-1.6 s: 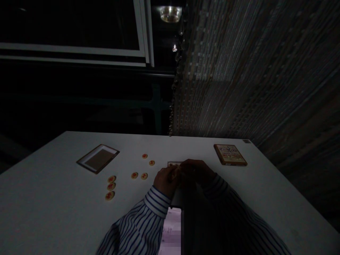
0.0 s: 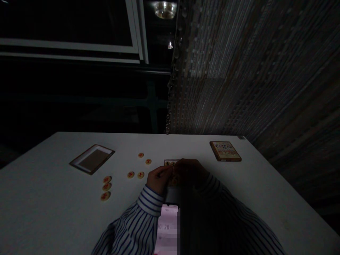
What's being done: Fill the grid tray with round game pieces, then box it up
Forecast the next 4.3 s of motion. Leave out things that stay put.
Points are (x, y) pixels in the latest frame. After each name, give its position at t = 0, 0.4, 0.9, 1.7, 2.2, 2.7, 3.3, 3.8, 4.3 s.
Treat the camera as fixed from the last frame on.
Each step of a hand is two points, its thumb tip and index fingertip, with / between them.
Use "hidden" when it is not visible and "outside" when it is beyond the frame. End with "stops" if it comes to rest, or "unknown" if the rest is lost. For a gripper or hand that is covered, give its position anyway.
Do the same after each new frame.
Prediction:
round wooden chess piece with red character: (173, 169) (172, 168) (174, 166) (183, 162) (186, 163) (186, 166) hidden hidden hidden
left hand: (173, 169)/(172, 168) (170, 167)/(170, 166) (166, 166)/(166, 165) (165, 170)/(164, 168) stops
right hand: (177, 170)/(175, 171) (175, 172)/(171, 167) (174, 171)/(173, 167) (184, 165)/(182, 160) (187, 165)/(185, 161) (187, 167)/(185, 164) (188, 169)/(184, 165) stops

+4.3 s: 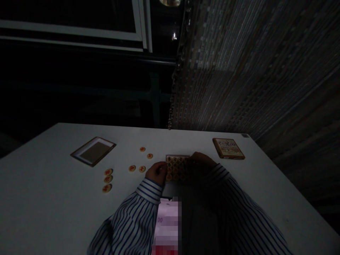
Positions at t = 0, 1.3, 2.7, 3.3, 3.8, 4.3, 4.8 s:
left hand: (166, 166)/(166, 164) (166, 167)/(166, 164) (166, 167)/(166, 164) (164, 165)/(165, 163) (158, 166)/(159, 162) (132, 169)/(133, 164) (131, 170)/(131, 163)
right hand: (191, 165)/(188, 162) (191, 165)/(188, 162) (192, 157)/(189, 156) (190, 157)/(186, 155) (184, 159)/(181, 156) (169, 163)/(166, 159) (151, 161)/(148, 158)

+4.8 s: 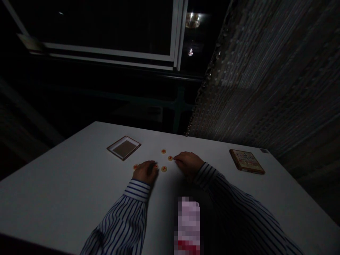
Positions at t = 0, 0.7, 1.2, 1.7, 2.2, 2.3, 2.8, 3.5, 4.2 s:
round wooden chess piece with red character: hidden (156, 167) (156, 167) (156, 164) (161, 163) (162, 163) (173, 164) (189, 165) (195, 164)
left hand: (157, 168)/(156, 163) (155, 171)/(155, 162) (155, 169)/(155, 162) (156, 166)/(155, 159) (161, 165)/(160, 159) (163, 165)/(162, 159) (173, 167)/(173, 159) (188, 168)/(189, 161) (195, 168)/(196, 161)
right hand: (177, 162)/(173, 159) (161, 163)/(161, 165) (160, 165)/(158, 165) (162, 162)/(160, 163) (168, 160)/(165, 159) (170, 160)/(166, 159) (180, 162)/(176, 159) (193, 165)/(189, 162) (198, 165)/(195, 163)

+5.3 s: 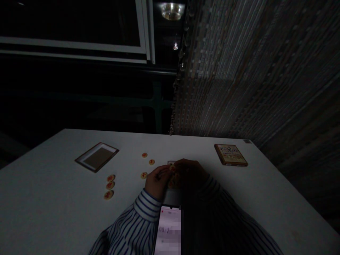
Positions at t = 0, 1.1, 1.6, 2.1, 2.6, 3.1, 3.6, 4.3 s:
round wooden chess piece with red character: (173, 169) (172, 170) (172, 170) (173, 170) (173, 170) (174, 170) (174, 170) (180, 166)

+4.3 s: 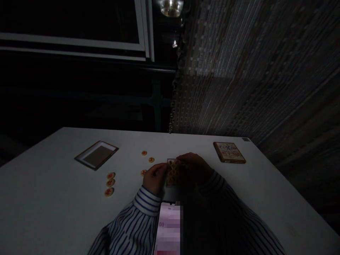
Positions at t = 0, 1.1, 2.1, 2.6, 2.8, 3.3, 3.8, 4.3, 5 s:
left hand: (167, 167)/(167, 165) (167, 171)/(167, 169) (167, 172)/(167, 169) (167, 172)/(167, 169) (167, 172)/(167, 169) (167, 172)/(167, 169) (165, 171)/(165, 168) (156, 174)/(156, 171) (109, 189)/(109, 185)
right hand: (178, 169)/(177, 162) (184, 167)/(183, 162) (184, 168)/(183, 164) (185, 168)/(185, 166) (185, 168)/(185, 167) (185, 167)/(184, 165) (188, 159)/(187, 158) (185, 160)/(182, 156) (148, 170)/(146, 166)

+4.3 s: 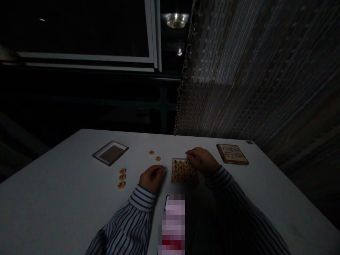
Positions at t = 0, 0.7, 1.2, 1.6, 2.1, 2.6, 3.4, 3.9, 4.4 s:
round wooden chess piece with red character: (122, 177) (121, 177) (121, 177) (121, 175) (121, 173) (129, 167) (165, 165) (177, 164) (179, 164)
left hand: (163, 170)/(163, 168) (123, 181)/(122, 178) (124, 178)/(119, 176) (124, 176)/(119, 174) (123, 173)/(119, 169) (132, 169)/(127, 161) (166, 168)/(164, 160) (178, 167)/(177, 161) (176, 165)/(177, 162)
right hand: (189, 157)/(186, 154) (156, 165)/(154, 163) (137, 169)/(135, 169) (132, 171)/(130, 170) (135, 168)/(132, 167) (142, 163)/(139, 161) (173, 164)/(169, 161) (180, 164)/(178, 163) (181, 163)/(179, 163)

